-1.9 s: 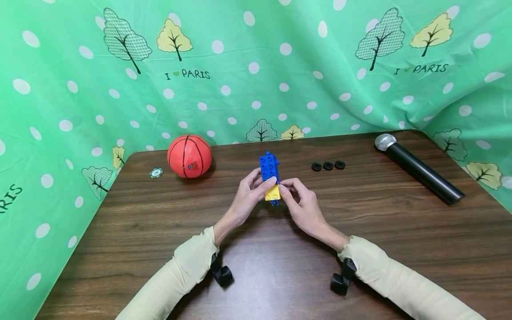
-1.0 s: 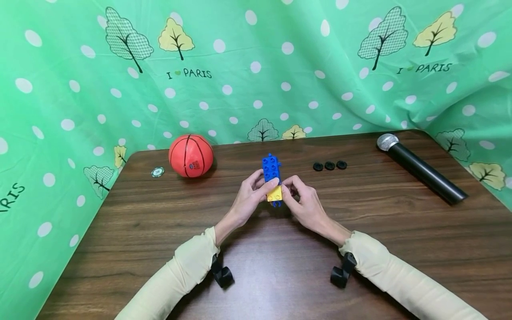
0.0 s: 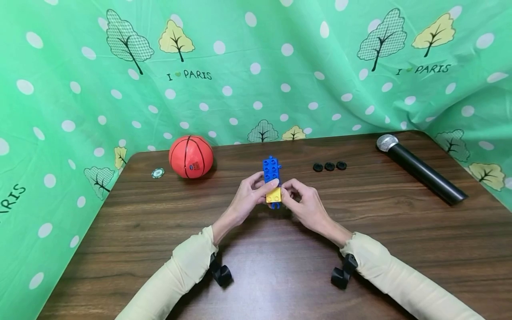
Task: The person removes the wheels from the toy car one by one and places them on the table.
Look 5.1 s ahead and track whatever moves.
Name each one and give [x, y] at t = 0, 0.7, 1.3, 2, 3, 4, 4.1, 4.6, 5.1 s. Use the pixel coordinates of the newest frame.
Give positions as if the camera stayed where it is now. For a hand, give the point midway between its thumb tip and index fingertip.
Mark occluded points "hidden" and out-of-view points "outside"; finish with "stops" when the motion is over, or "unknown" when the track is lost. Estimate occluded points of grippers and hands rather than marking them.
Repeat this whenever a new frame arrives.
small black toy wheel: [283, 193] [284, 195] [297, 186] [302, 183] [334, 173] [353, 166] stops
right hand: [289, 193] [290, 194] [302, 185] [306, 184] [340, 174] [358, 166] stops

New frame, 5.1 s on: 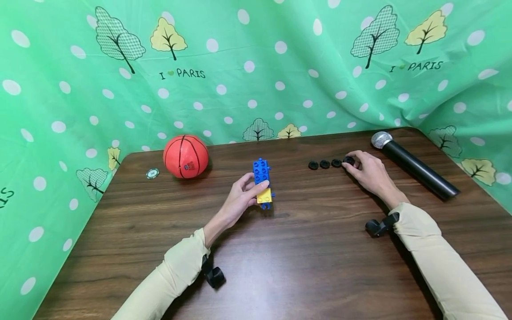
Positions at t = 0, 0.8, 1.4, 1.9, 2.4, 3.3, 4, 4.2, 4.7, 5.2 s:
blue and yellow toy block car: [262, 183] [261, 183] [262, 184] [261, 184] [261, 186] [272, 200] [274, 198] [273, 200] [268, 195] [266, 185]
left hand: [273, 179] [272, 179] [272, 181] [273, 181] [274, 185] [282, 198] [264, 201] [262, 203] [259, 198] [258, 187]
right hand: [355, 160] [355, 160] [355, 160] [361, 155] [342, 160] [294, 200] [299, 198] [296, 200] [294, 195] [290, 186]

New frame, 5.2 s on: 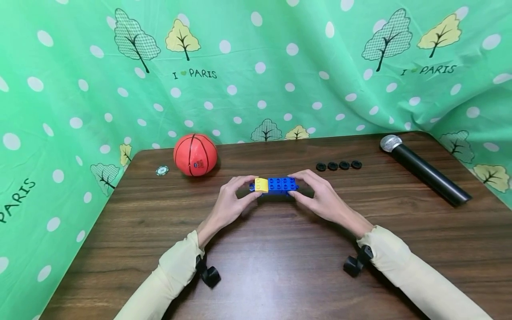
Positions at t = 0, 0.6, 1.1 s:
left hand: [266, 187] [264, 181] [265, 176]
right hand: [298, 186] [293, 179] [292, 174]

